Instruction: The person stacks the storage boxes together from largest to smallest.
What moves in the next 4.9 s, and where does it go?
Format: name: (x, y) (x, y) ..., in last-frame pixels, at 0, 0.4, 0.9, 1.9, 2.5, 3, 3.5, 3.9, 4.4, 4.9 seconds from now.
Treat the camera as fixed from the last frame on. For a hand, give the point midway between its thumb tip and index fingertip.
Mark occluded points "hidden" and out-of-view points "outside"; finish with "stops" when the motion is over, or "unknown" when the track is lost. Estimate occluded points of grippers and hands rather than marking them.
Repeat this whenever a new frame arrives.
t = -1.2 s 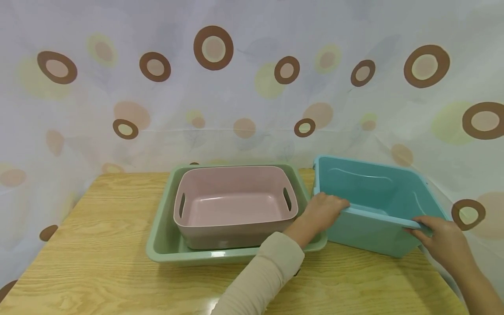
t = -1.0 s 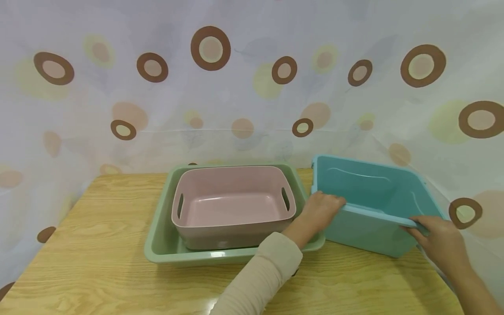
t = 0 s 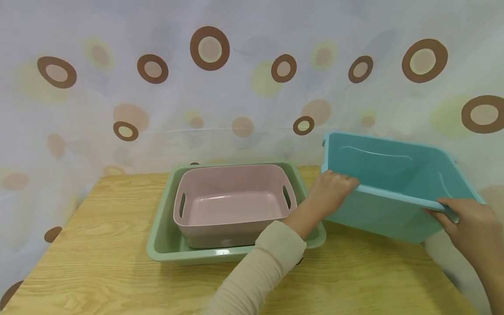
light blue plastic storage box: (395, 187) (399, 182) (399, 179) (384, 171) (364, 164) (350, 162) (339, 159) (327, 160) (315, 160) (303, 159)
left hand: (354, 183) (355, 178) (356, 173) (344, 165) (326, 158) (314, 158) (304, 159) (293, 160) (282, 161) (271, 162)
right hand: (431, 206) (434, 200) (439, 195) (425, 185) (405, 174) (390, 173) (380, 168) (367, 168) (356, 167) (344, 167)

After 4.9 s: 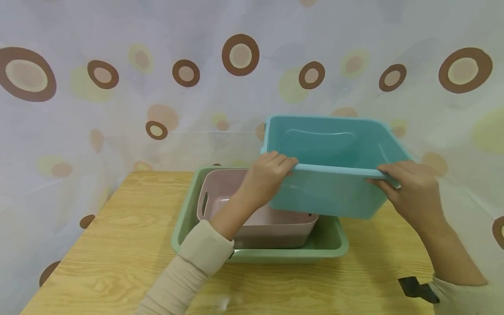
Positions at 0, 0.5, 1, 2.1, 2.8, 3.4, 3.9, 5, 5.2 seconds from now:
light blue plastic storage box: (331, 166) (317, 166) (307, 166) (280, 162) (268, 165) (265, 173) (263, 179) (259, 184) (259, 185)
left hand: (298, 167) (287, 168) (278, 168) (250, 167) (239, 172) (236, 180) (235, 187) (232, 197) (232, 199)
right hand: (375, 176) (361, 175) (351, 173) (320, 170) (305, 173) (300, 182) (298, 189) (293, 198) (293, 200)

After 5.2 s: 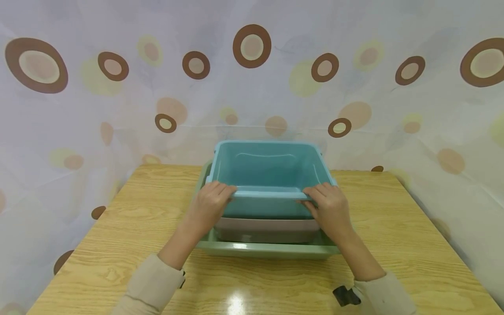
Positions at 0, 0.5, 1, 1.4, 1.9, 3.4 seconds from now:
left hand: (242, 194) (242, 197) (241, 199) (241, 201) (241, 202) (243, 205)
right hand: (304, 196) (304, 199) (303, 201) (302, 203) stops

